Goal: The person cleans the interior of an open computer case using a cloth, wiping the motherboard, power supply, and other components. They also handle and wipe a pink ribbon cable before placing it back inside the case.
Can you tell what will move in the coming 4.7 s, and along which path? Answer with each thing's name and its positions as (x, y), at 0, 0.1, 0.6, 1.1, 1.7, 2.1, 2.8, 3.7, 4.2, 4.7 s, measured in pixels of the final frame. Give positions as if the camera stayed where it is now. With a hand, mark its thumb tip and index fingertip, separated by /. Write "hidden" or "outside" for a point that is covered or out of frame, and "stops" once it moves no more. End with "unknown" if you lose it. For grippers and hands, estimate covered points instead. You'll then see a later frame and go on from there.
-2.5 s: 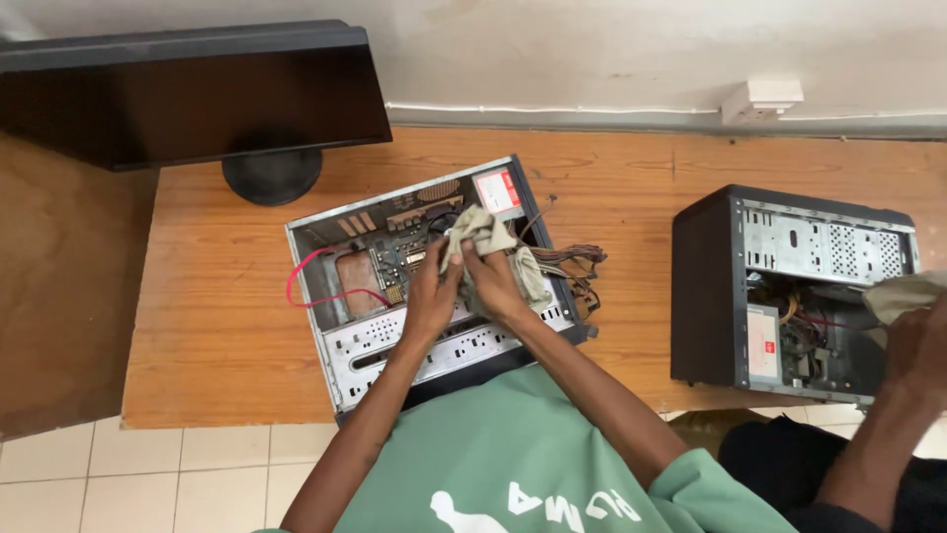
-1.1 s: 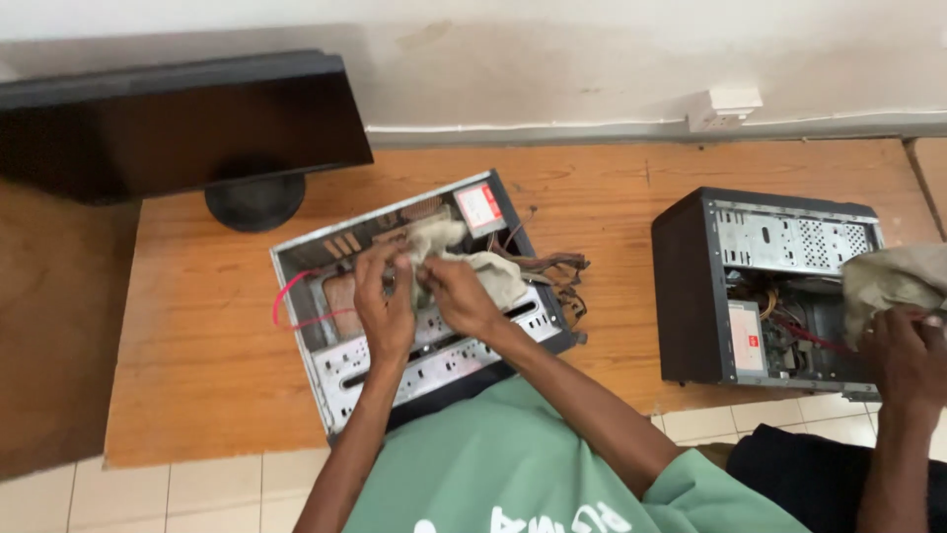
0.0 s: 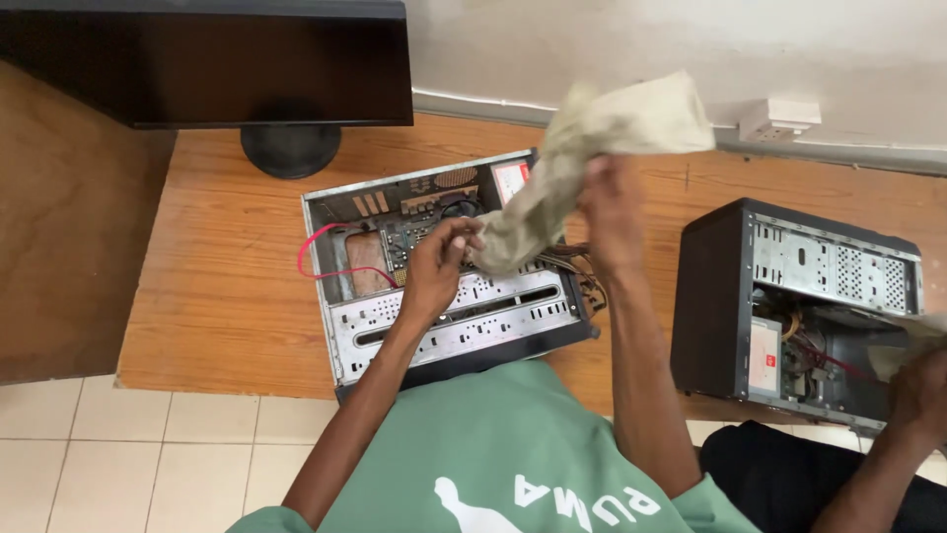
beige cleaning cloth: (584, 155) (516, 227) (495, 281) (457, 258) (671, 201) (715, 264) (773, 354) (554, 291) (595, 294) (618, 290)
power supply cable bundle: (570, 264) (476, 239) (568, 254) (560, 248) (568, 254) (568, 254) (589, 243) (583, 224) (585, 233) (609, 213)
left hand: (464, 238)/(479, 228) (457, 230)/(471, 218) (431, 222)/(441, 205) (424, 246)/(427, 230) (332, 236)/(332, 226) (494, 235)/(502, 227) (586, 261)/(596, 254) (557, 230)/(549, 239) (568, 225)/(559, 237) (597, 239)/(595, 253)
right hand: (581, 177)/(584, 148) (537, 239)/(519, 206) (461, 273)/(462, 260) (477, 241)/(464, 228) (721, 197)/(721, 175) (755, 283)/(755, 243) (822, 380)/(814, 345) (580, 262)/(559, 254) (642, 283)/(612, 265) (674, 287)/(635, 257)

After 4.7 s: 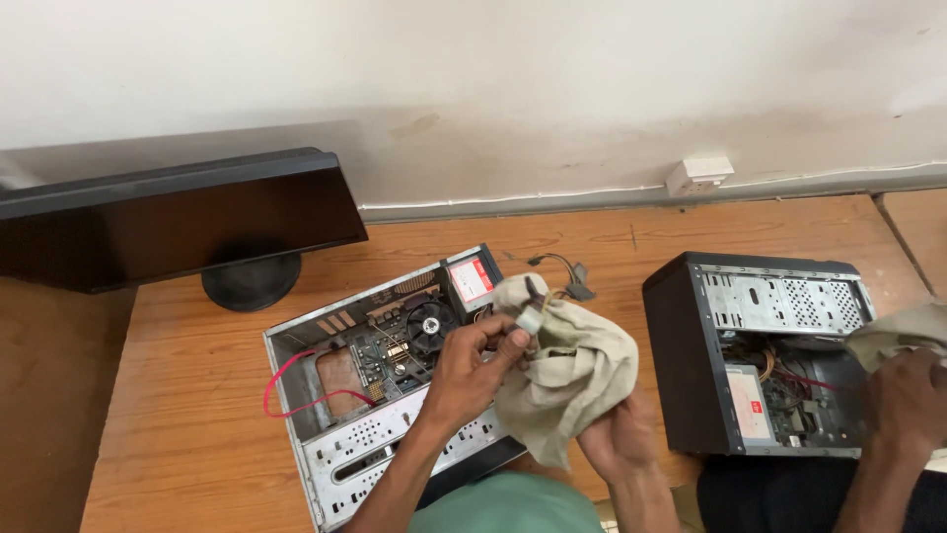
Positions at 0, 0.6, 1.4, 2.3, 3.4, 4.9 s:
beige cleaning cloth: (570, 370) (635, 385) (539, 413) (532, 327) (544, 337) (570, 374)
power supply cable bundle: (533, 308) (562, 322) (505, 313) (496, 317) (495, 326) (485, 325)
left hand: (528, 334)/(533, 343) (538, 350)/(547, 355) (481, 318)/(500, 322) (514, 343)/(511, 343) (528, 375)/(527, 389) (402, 314)/(426, 319)
right hand: (619, 358)/(579, 334) (739, 330)/(738, 322) (604, 357)/(543, 354) (522, 366)/(527, 333) (526, 400)/(554, 383) (573, 333)/(576, 315)

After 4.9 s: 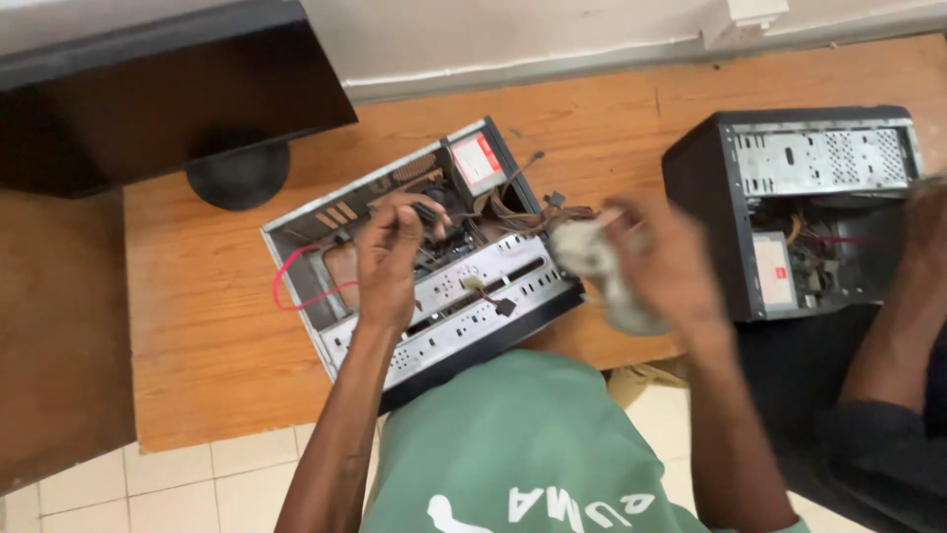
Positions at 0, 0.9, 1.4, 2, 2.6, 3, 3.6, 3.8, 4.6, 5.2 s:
beige cleaning cloth: (604, 266) (435, 233) (450, 244) (448, 242) (417, 264) (432, 271) (547, 219) (715, 206) (660, 197) (563, 226)
power supply cable bundle: (511, 219) (547, 222) (550, 215) (547, 214) (531, 208) (537, 206) (442, 231) (535, 222) (521, 225) (490, 292)
left hand: (415, 213)/(443, 217) (395, 212)/(409, 218) (394, 215)/(405, 224) (393, 212)/(402, 230) (380, 209)/(388, 188) (397, 214)/(422, 189) (452, 242)/(455, 224) (444, 238)/(448, 231) (514, 245)/(506, 258) (477, 281)/(482, 275)
right hand: (608, 222)/(611, 201) (448, 226)/(436, 202) (456, 236)/(445, 212) (466, 222)/(459, 209) (435, 242)/(421, 216) (432, 249)/(422, 225) (561, 201)/(578, 164) (809, 198)/(796, 147) (744, 180)/(727, 153) (462, 210)/(490, 226)

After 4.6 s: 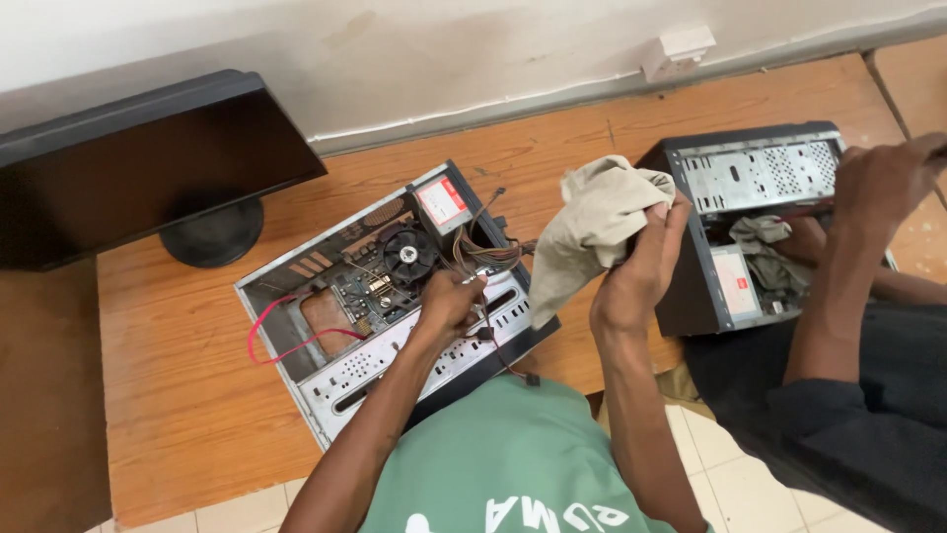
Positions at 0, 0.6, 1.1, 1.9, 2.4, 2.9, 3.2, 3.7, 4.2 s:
beige cleaning cloth: (595, 225) (528, 257) (512, 273) (425, 373) (493, 276) (453, 289) (443, 301) (449, 289) (435, 304)
power supply cable bundle: (485, 259) (455, 325) (438, 307) (436, 288) (431, 291) (484, 308) (479, 290) (478, 303) (469, 288)
left hand: (481, 278)/(475, 292) (444, 315)/(450, 309) (448, 328)/(447, 314) (401, 331)/(412, 333) (395, 340)/(406, 332) (429, 355)/(441, 335) (431, 349)/(441, 346) (426, 346)/(438, 344) (435, 360)/(442, 347)
right hand: (664, 206)/(648, 183) (430, 249)/(459, 262) (459, 287)/(473, 281) (434, 366)/(448, 349) (511, 260)/(493, 258) (453, 290)/(465, 275) (443, 303)/(459, 281) (458, 278)/(459, 271) (442, 307)/(451, 286)

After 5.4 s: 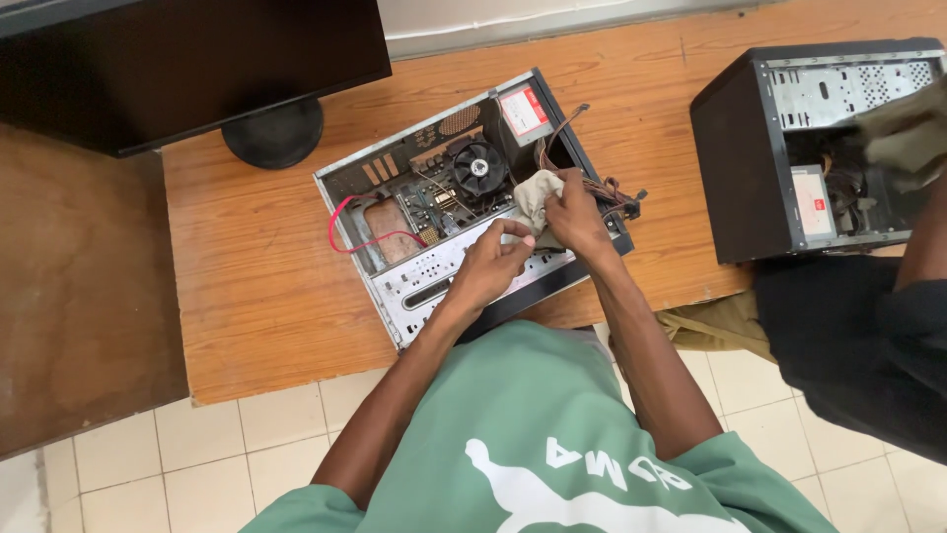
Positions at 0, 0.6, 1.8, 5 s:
left hand: (533, 241)/(527, 237) (553, 257)/(535, 252) (536, 219)/(534, 226) (526, 195)/(538, 199)
right hand: (548, 195)/(558, 176) (542, 161)/(569, 152) (550, 175)/(566, 163) unknown

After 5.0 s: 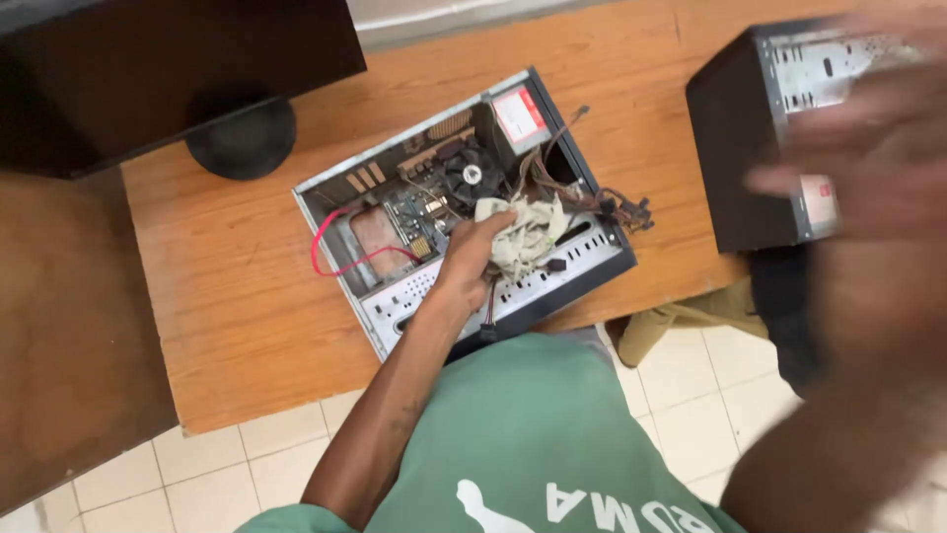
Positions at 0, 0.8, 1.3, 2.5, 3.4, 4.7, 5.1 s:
beige cleaning cloth: (522, 234) (542, 195) (533, 219) (520, 225) (722, 123) (694, 152) (694, 152)
power supply cable bundle: (570, 192) (576, 203) (585, 210) (578, 206) (573, 176) (582, 182) (582, 179)
left hand: (510, 213)/(523, 216) (512, 243)/(524, 238) (513, 254)/(533, 262) (510, 264)/(509, 262) (486, 253)/(482, 231) (560, 186)/(559, 168) (575, 195)/(577, 174)

